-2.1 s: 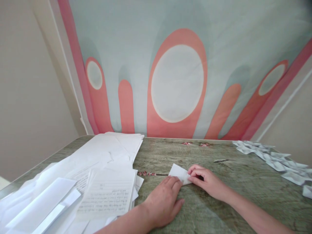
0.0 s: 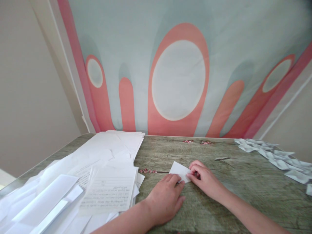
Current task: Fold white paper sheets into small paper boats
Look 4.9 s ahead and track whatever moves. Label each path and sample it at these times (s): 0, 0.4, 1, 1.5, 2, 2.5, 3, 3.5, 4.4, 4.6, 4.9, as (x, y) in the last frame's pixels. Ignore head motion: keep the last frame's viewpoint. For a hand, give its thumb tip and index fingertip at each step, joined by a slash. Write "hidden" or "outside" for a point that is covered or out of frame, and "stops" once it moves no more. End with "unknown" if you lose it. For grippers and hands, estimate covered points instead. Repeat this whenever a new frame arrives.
left hand: (185, 199)/(187, 185) (187, 199)/(186, 186) (188, 199)/(188, 184) (189, 199)/(189, 183) (190, 200)/(190, 182) (189, 198)/(188, 183) (187, 197)/(188, 184) (184, 194)/(183, 187) (175, 184)/(177, 182) (179, 192)/(181, 192) (182, 198)/(184, 198)
right hand: (189, 174)/(193, 178) (190, 174)/(192, 176) (190, 175)/(189, 174) (190, 175)/(189, 173) (189, 177)/(188, 166) (197, 174)/(197, 161) (196, 177)/(189, 175) (190, 183)/(185, 184) (194, 184)/(185, 183) (194, 185)/(186, 186) (191, 184)/(185, 182)

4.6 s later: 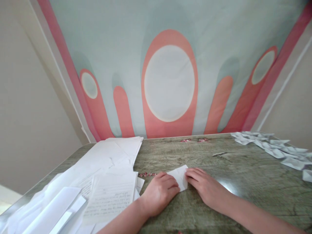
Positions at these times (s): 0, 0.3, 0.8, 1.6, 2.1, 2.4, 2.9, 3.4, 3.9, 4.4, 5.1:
left hand: (179, 193)/(181, 192) (182, 198)/(184, 198) (178, 192)/(182, 192) (182, 194)/(188, 188) (182, 187)/(186, 190) (180, 182)/(180, 185) (178, 181)/(178, 184) (177, 179)/(177, 182) (177, 181)/(179, 179) (179, 182)/(179, 175) (189, 203)/(184, 183)
right hand: (193, 184)/(186, 185) (191, 184)/(185, 182) (190, 187)/(185, 182) (190, 185)/(185, 185) (189, 184)/(185, 186) (190, 184)/(184, 184) (206, 187)/(184, 183) (212, 191)/(185, 188) (212, 192)/(185, 189) stops

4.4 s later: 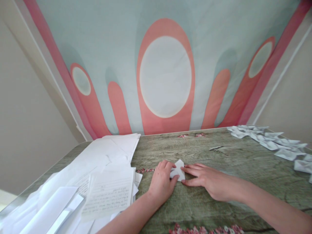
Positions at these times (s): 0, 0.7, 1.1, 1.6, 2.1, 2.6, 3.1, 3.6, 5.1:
left hand: (176, 176)/(177, 170) (186, 196)/(181, 178) (187, 201)/(182, 179) (185, 202)/(182, 179) (183, 202)/(182, 178) (183, 203)/(182, 179) (183, 202)/(184, 180) (183, 202)/(185, 181) (196, 212)/(183, 182)
right hand: (208, 185)/(182, 184) (209, 187)/(183, 184) (209, 186)/(182, 183) (208, 186)/(182, 181) (208, 186)/(181, 178) (206, 186)/(180, 178) (205, 185)/(181, 178) (203, 185)/(180, 179) (199, 185)/(178, 178)

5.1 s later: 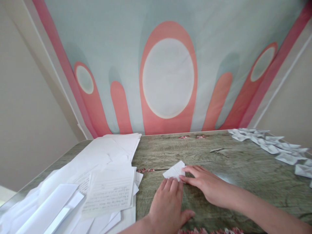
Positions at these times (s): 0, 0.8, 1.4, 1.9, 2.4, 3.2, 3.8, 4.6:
left hand: (196, 213)/(184, 182) (196, 213)/(185, 183) (197, 214)/(185, 183) (197, 214)/(185, 183) (195, 210)/(185, 183) (197, 215)/(182, 181) (196, 214)/(185, 184) (190, 214)/(187, 189)
right hand: (200, 186)/(179, 179) (201, 186)/(180, 179) (199, 185)/(180, 180) (200, 186)/(180, 180) (198, 186)/(179, 180) (191, 183)/(180, 178) (188, 175)/(181, 172) (184, 175)/(181, 172)

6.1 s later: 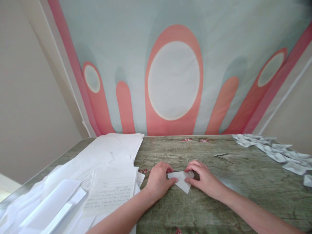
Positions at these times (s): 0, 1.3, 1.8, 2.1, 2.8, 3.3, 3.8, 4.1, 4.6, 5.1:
left hand: (175, 181)/(172, 174) (175, 182)/(174, 174) (176, 181)/(175, 175) (176, 183)/(173, 176) (177, 182)/(181, 179) (180, 181)/(183, 181) (185, 193)/(183, 179) (186, 196)/(183, 180) (186, 198)/(183, 179) (186, 198)/(183, 178)
right hand: (187, 180)/(186, 174) (187, 180)/(184, 173) (187, 180)/(184, 173) (187, 180)/(184, 172) (187, 180)/(184, 178) (187, 181)/(182, 179) (188, 183)/(183, 179) (193, 182)/(186, 177) (200, 179)/(192, 176) (191, 184)/(184, 177)

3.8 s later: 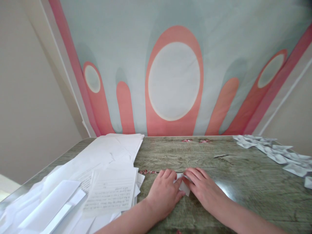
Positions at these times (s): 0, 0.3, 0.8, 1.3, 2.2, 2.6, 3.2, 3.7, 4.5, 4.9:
small folded white paper: (183, 183) (183, 183) (184, 181) (183, 182) (182, 181) (183, 182) (184, 188) (184, 190) (185, 193) (185, 195)
left hand: (185, 195)/(183, 181) (186, 197)/(183, 182) (186, 199)/(183, 180) (186, 200)/(183, 179) (180, 196)/(171, 183) (173, 182)/(170, 180) (173, 182)/(173, 175) (174, 185)/(173, 177) (176, 194)/(171, 183) (176, 196)/(175, 187)
right hand: (188, 184)/(183, 180) (193, 184)/(187, 178) (200, 180)/(192, 177) (191, 185)/(184, 178) (199, 180)/(192, 180) (190, 175)/(186, 170) (196, 190)/(194, 183) (197, 194)/(193, 184) (198, 195)/(193, 186) (198, 195)/(196, 190)

